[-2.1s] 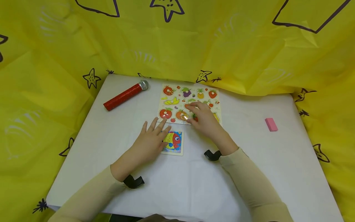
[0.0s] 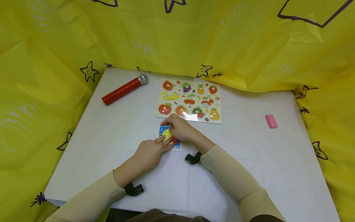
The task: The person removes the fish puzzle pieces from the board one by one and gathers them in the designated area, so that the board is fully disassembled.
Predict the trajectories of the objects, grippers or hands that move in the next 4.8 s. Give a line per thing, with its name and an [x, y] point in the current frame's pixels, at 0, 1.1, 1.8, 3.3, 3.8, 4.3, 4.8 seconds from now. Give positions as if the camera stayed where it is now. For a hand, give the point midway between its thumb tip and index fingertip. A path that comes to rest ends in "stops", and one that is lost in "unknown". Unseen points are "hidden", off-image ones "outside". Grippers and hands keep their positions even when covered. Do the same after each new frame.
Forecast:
blue corner puzzle piece with a yellow patch: [163, 129] [163, 130] [179, 127] hidden hidden hidden hidden
right hand: [168, 127] [165, 127] [182, 124] [185, 123] [171, 129] stops

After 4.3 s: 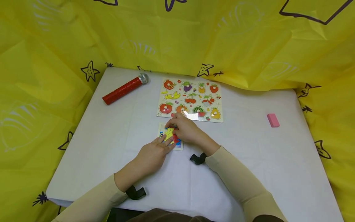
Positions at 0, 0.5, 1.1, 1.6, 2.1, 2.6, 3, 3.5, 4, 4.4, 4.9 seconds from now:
yellow, blue and red puzzle piece with pink fin: [170, 129] [171, 129] [169, 129] [174, 127] [196, 127] [204, 128] [205, 128] [204, 128] [206, 128] [207, 128] [209, 128]
right hand: [172, 130] [172, 128] [171, 127] [178, 125] [199, 126] [209, 126] [210, 127] [209, 127] [200, 126] [196, 127] [179, 131]

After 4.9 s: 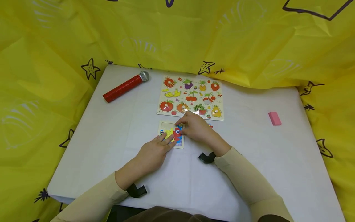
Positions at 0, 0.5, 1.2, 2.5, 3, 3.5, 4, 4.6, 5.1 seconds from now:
blue corner puzzle piece with a red patch: [179, 128] [179, 128] [179, 128] [180, 128] [197, 127] [214, 128] [221, 128] stops
right hand: [180, 129] [179, 132] [183, 128] [182, 127] [199, 125] [218, 128] [223, 127] [224, 126] [219, 124]

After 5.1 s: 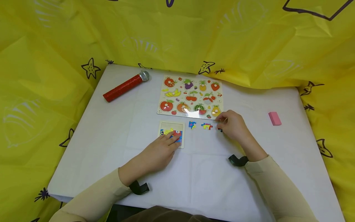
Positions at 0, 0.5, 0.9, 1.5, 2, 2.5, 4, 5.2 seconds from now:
blue and yellow fish-tail puzzle piece: [163, 131] [163, 131] [163, 131] [163, 133] [163, 132] [163, 132] [191, 135] [191, 135]
right hand: [219, 124] [189, 124] [170, 125] [168, 131] [168, 130] [166, 130] [195, 134] [195, 128]

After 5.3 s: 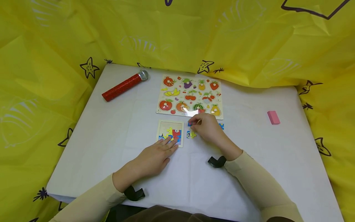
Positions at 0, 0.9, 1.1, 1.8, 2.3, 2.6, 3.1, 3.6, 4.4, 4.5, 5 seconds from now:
yellow fish-body puzzle piece: [170, 133] [170, 133] [170, 132] [170, 132] [172, 129] [176, 129] [195, 132] [205, 135] stops
right hand: [192, 126] [172, 131] [173, 131] [172, 129] [174, 124] [179, 124] [199, 129] [209, 132] [208, 132] [207, 131] [183, 132]

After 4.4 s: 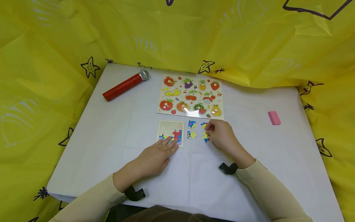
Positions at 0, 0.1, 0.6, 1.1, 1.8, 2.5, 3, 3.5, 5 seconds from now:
red fish-face puzzle piece: [177, 133] [177, 133] [177, 133] [178, 134] [177, 134] [176, 134] [182, 130] [201, 131] [221, 138]
right hand: [209, 132] [208, 131] [183, 132] [178, 135] [177, 135] [177, 132] [184, 129] [203, 130] [224, 137]

